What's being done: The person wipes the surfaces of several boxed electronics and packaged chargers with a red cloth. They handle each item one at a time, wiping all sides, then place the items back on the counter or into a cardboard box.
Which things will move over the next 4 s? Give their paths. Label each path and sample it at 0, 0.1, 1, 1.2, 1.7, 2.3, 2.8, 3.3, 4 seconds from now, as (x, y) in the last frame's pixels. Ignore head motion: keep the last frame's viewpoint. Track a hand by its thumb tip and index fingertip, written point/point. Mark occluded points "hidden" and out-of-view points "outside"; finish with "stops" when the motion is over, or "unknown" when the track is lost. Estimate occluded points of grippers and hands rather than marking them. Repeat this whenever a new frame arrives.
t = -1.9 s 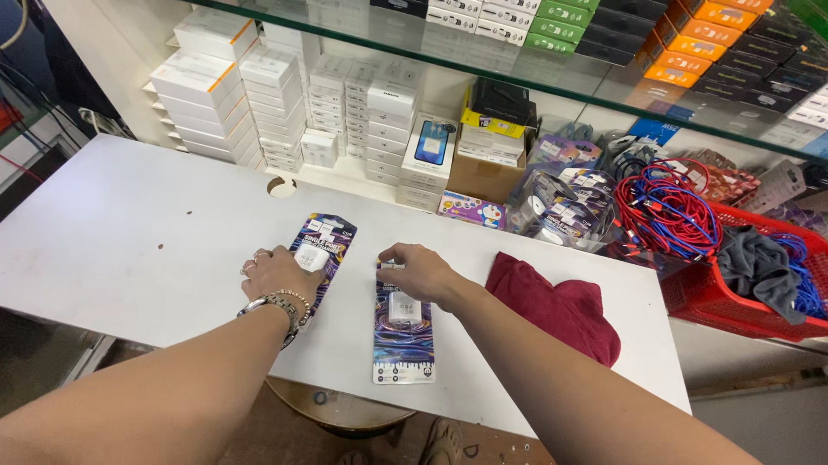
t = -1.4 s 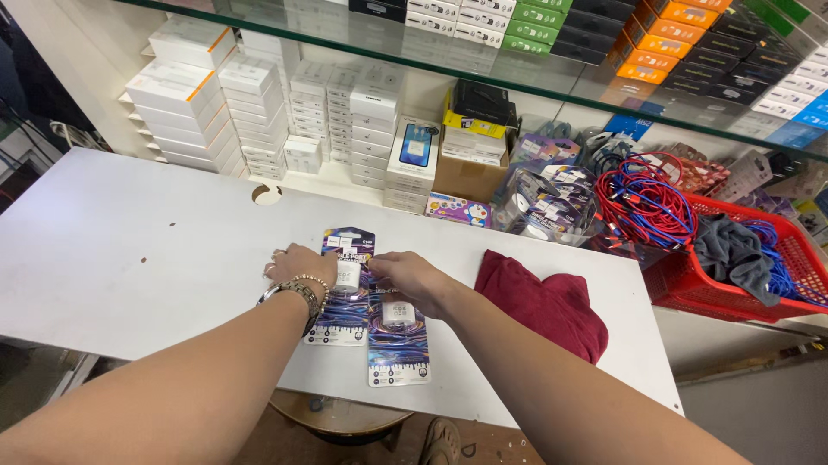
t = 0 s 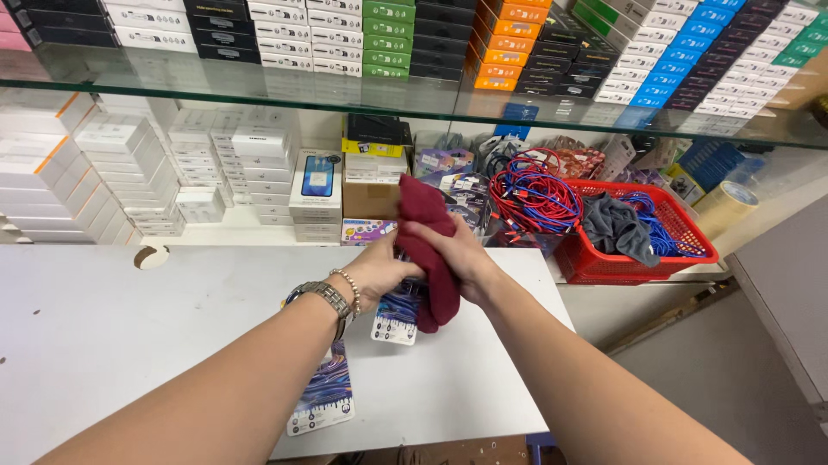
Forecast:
purple carded charger pack: (402, 287) (415, 263) (334, 237) (368, 257) (416, 252) (463, 193) (437, 208) (435, 208) hidden
purple carded charger pack: (326, 375) (326, 375) (326, 375) (326, 375) (326, 375) (326, 375) (326, 375) (326, 375) (326, 350)
dark red cloth: (428, 252) (455, 254) (450, 279) (407, 269) (459, 324) stops
left hand: (429, 272)/(429, 244) (437, 261)/(437, 236) (348, 208)/(297, 216) (380, 225)/(358, 218) (436, 246)/(427, 225) (419, 224)/(417, 228) (418, 223)/(423, 215) (380, 221)/(379, 223) (317, 319)/(313, 330)
right hand: (415, 226)/(427, 219) (447, 221)/(446, 215) (431, 237)/(440, 233) (383, 267)/(405, 227) (470, 224)/(472, 217) (501, 178)/(505, 179) (447, 221)/(444, 206) (407, 248)/(407, 240) (357, 312)/(351, 326)

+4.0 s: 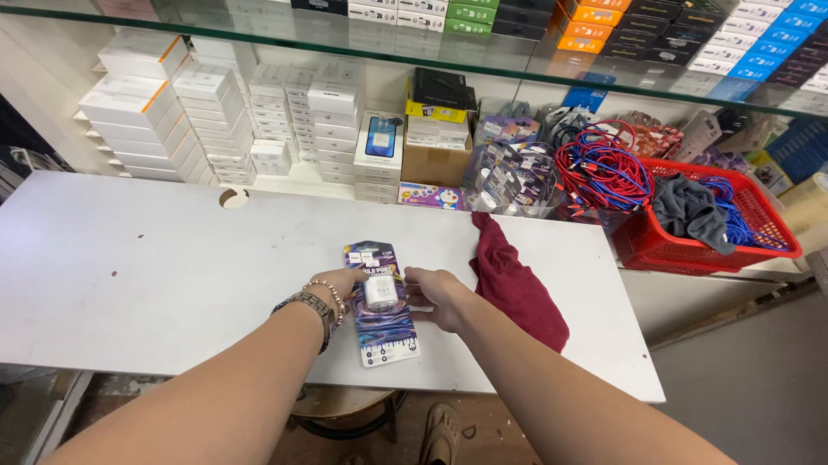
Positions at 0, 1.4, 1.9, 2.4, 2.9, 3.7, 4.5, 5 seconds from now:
purple carded charger pack: (380, 302) (438, 241) (424, 169) (454, 206) (470, 204) (524, 190) (510, 161) (511, 160)
dark red cloth: (520, 287) (491, 212) (459, 229) (513, 244) (492, 252) (474, 304) stops
left hand: (370, 274)/(365, 285) (458, 243)/(463, 211) (436, 172)/(426, 153) (442, 177)/(451, 176) (485, 172)/(449, 156) (506, 190)/(489, 160) (490, 189)/(491, 162) (477, 181)/(479, 172)
right hand: (408, 272)/(401, 284) (489, 177)/(486, 178) (454, 208)/(463, 195) (509, 211)/(504, 213) (497, 195)/(467, 207) (569, 174)/(566, 171) (511, 163)/(505, 171) (520, 153)/(529, 143)

